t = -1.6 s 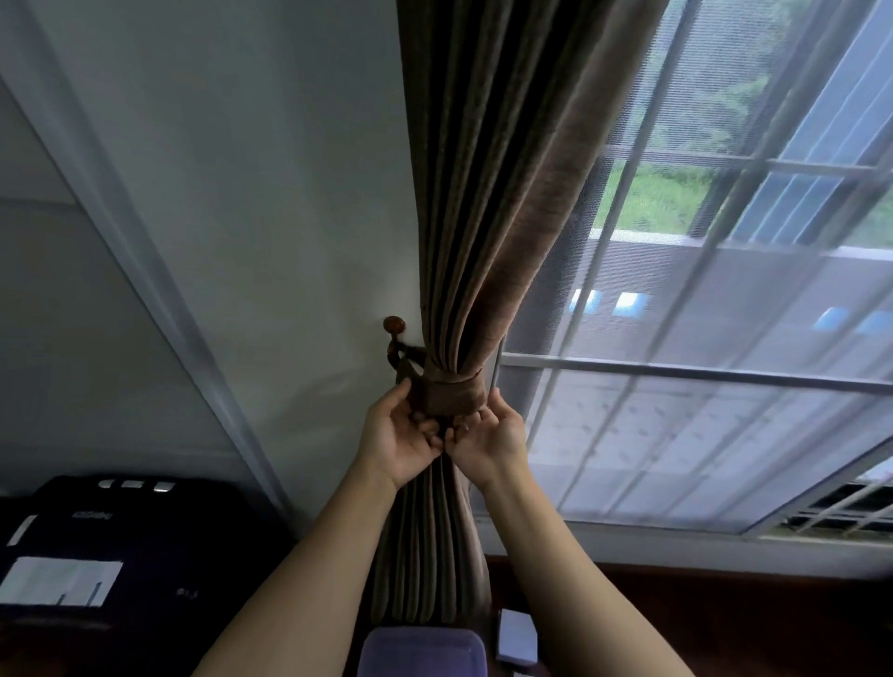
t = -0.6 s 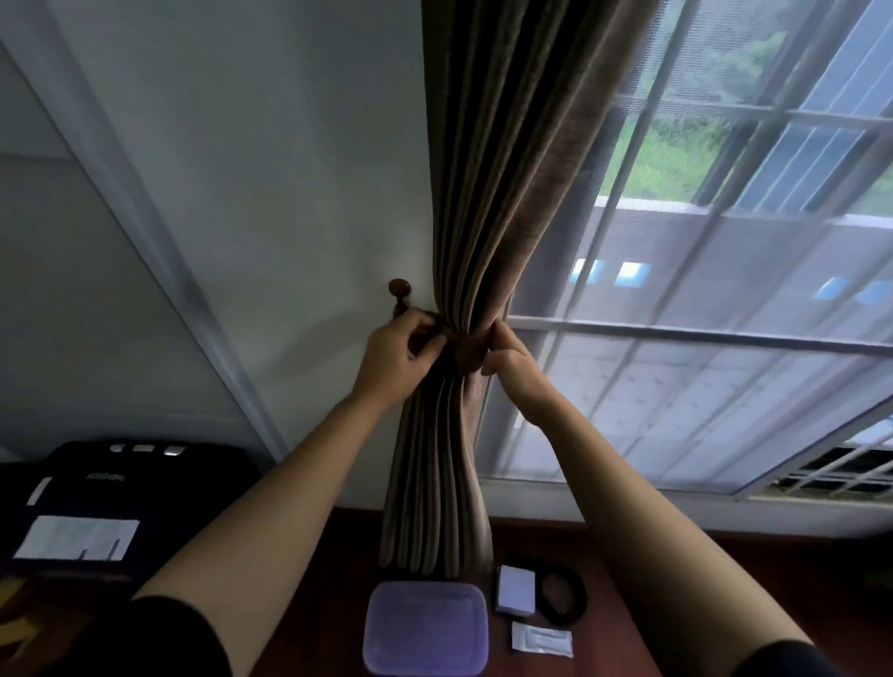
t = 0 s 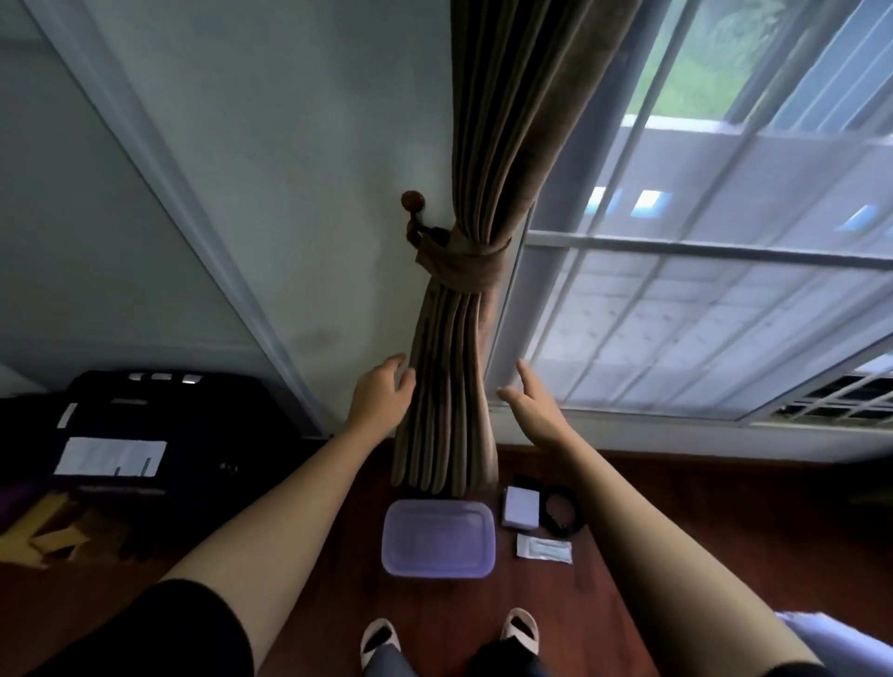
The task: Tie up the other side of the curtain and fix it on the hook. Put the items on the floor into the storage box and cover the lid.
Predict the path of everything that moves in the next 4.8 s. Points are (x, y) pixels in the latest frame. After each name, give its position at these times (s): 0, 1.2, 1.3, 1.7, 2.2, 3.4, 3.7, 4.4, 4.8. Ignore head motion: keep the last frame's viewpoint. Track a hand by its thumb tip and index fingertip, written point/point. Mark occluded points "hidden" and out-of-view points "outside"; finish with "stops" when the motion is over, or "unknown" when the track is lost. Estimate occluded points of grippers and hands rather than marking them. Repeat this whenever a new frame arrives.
purple plastic storage box: (438, 542) (438, 542) (442, 541) (436, 559) (543, 607) (553, 607) stops
purple plastic lid: (438, 537) (438, 537) (441, 538) (435, 556) (542, 602) (549, 598) (558, 595) (640, 573) (632, 571)
left hand: (410, 374)/(403, 362) (404, 542)/(382, 541) (399, 541)/(376, 538) (400, 557)/(389, 562) (504, 604)/(494, 596) (515, 566)/(500, 561) (519, 559)/(506, 559) (548, 586)/(542, 555) (550, 588)/(541, 555)
right hand: (498, 394)/(517, 366) (490, 544)/(505, 524) (486, 542)/(502, 523) (486, 556)/(498, 531) (596, 616)/(599, 590) (598, 613)/(609, 590) (616, 596)/(619, 588) (658, 622)/(665, 615) (650, 617)/(670, 625)

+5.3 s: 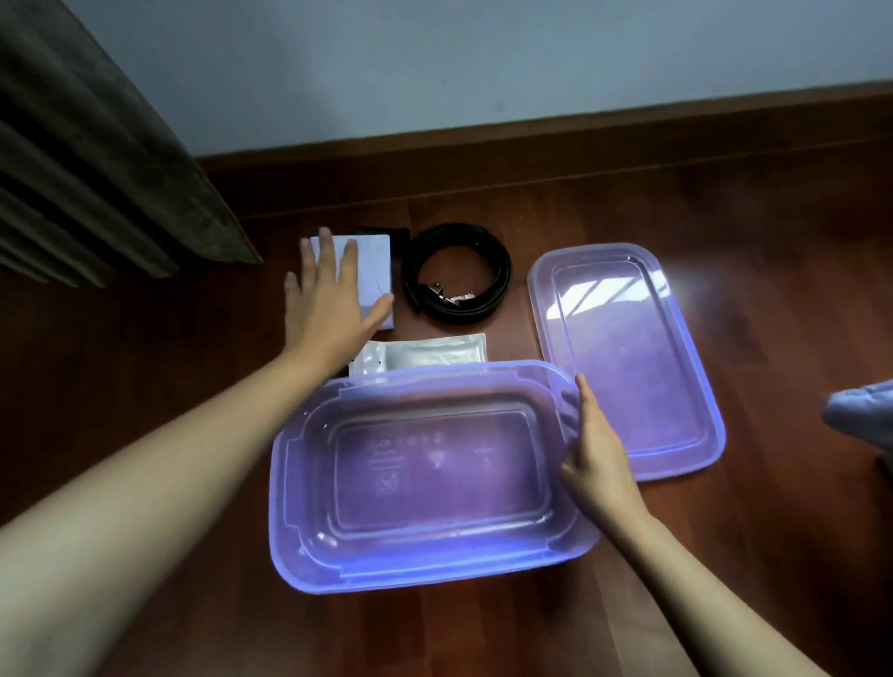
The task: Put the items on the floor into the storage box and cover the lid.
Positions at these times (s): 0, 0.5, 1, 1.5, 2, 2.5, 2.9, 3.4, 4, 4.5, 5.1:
purple plastic storage box: (435, 475) (434, 477) (426, 492) (426, 492) (426, 492) (434, 478) stops
white cardboard box: (354, 279) (343, 252) (452, 329) (431, 412) (400, 468) (396, 452) (351, 459) stops
coiled black belt: (456, 272) (456, 272) (456, 272) (456, 272) (456, 272) (456, 272) (456, 272) (456, 272) (454, 264) (514, 386) (483, 445)
left hand: (391, 296)/(346, 242) (382, 267)/(318, 217) (384, 324)/(450, 330) (407, 414)/(414, 377) (394, 444)/(411, 408) (433, 512)/(452, 435) (363, 524)/(418, 467) (418, 368)/(411, 314) (427, 303)/(437, 294) (442, 425)/(462, 428) (404, 504)/(426, 497)
right hand: (572, 455)/(578, 380) (560, 439)/(587, 377) (513, 351)/(490, 339) (463, 449)/(487, 364) (430, 496)/(435, 499) (572, 451)/(581, 375) (575, 449)/(573, 375) (576, 452)/(571, 378) (574, 452)/(573, 377) (570, 411)/(562, 388) (546, 423)/(569, 374)

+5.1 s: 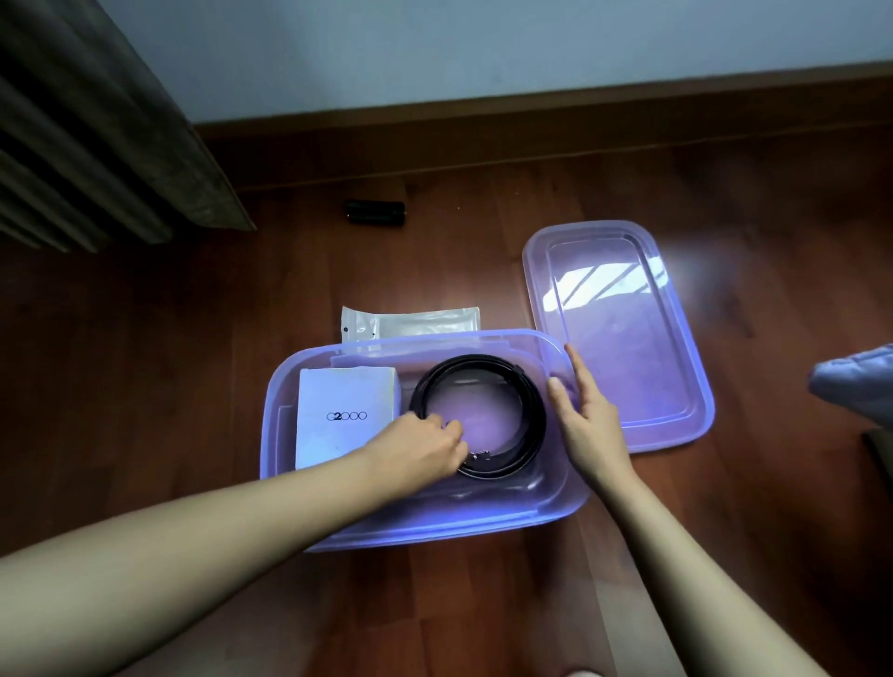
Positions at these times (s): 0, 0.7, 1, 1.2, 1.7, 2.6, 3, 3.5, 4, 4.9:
small black cylindrical case: (375, 212) (375, 212) (375, 212) (396, 221) (495, 417) (484, 418) stops
watch strap in plastic packet: (410, 325) (410, 325) (410, 325) (410, 325) (410, 325) (424, 319) (474, 332) (508, 349) (500, 374) (480, 377)
left hand: (398, 471)/(420, 463) (431, 245)/(419, 240) (379, 227)/(385, 189) (387, 231)/(384, 209) (482, 439)/(485, 423) (418, 311)/(420, 306) (453, 331)/(448, 342) (455, 314)/(439, 312) (462, 369)/(454, 349) (417, 424)/(437, 397)
right hand: (540, 391)/(564, 344) (533, 411)/(571, 345) (564, 408)/(572, 343) (569, 410)/(572, 346) (569, 409)/(570, 346) (564, 408)/(569, 349) (571, 338)/(569, 332) (557, 350)/(568, 321) (542, 361)/(559, 348) (529, 385)/(518, 359)

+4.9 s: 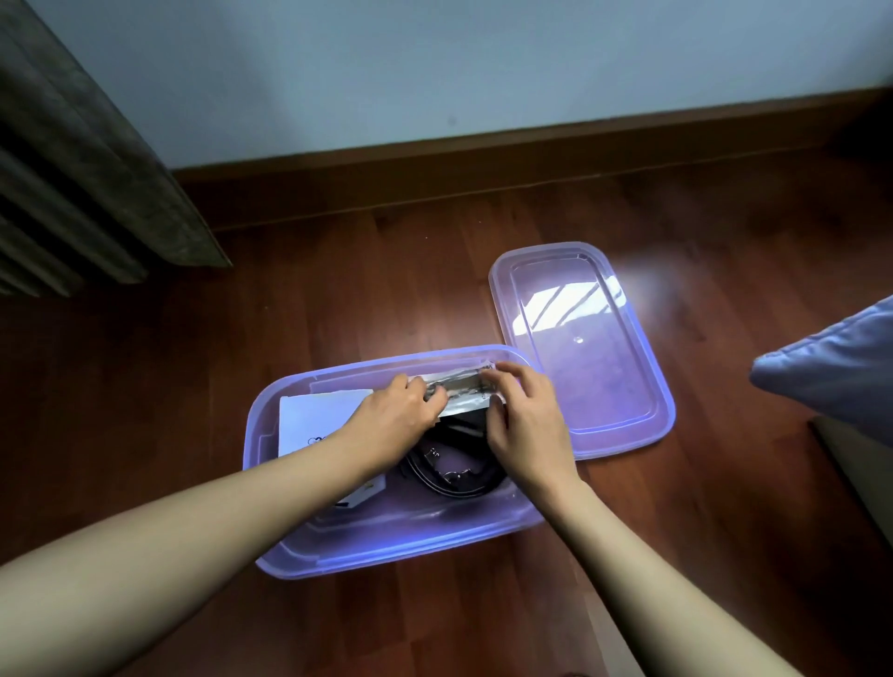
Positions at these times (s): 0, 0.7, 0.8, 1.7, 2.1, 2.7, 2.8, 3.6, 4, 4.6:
purple plastic storage box: (402, 459) (402, 459) (402, 459) (402, 459) (402, 459) (406, 461) (405, 460) (405, 450) (206, 409) outside
purple plastic lid: (582, 348) (578, 344) (583, 342) (434, 403) (414, 453) (412, 452) (410, 451) (411, 438) (264, 396) outside
left hand: (396, 444)/(414, 415) (396, 431)/(416, 408) (400, 429)/(418, 408) (279, 345)/(281, 321) (269, 430)/(249, 395) (252, 397)/(257, 406) (251, 392)/(267, 397) (270, 431)/(286, 471) (28, 429)/(63, 501) outside
right hand: (500, 396)/(488, 372) (606, 420)/(649, 459) (617, 417)/(657, 454) (573, 381)/(572, 356) (536, 415)/(543, 377) (530, 386)/(540, 364) (527, 387)/(540, 363) (524, 397)/(528, 422) (370, 316)/(394, 345) outside

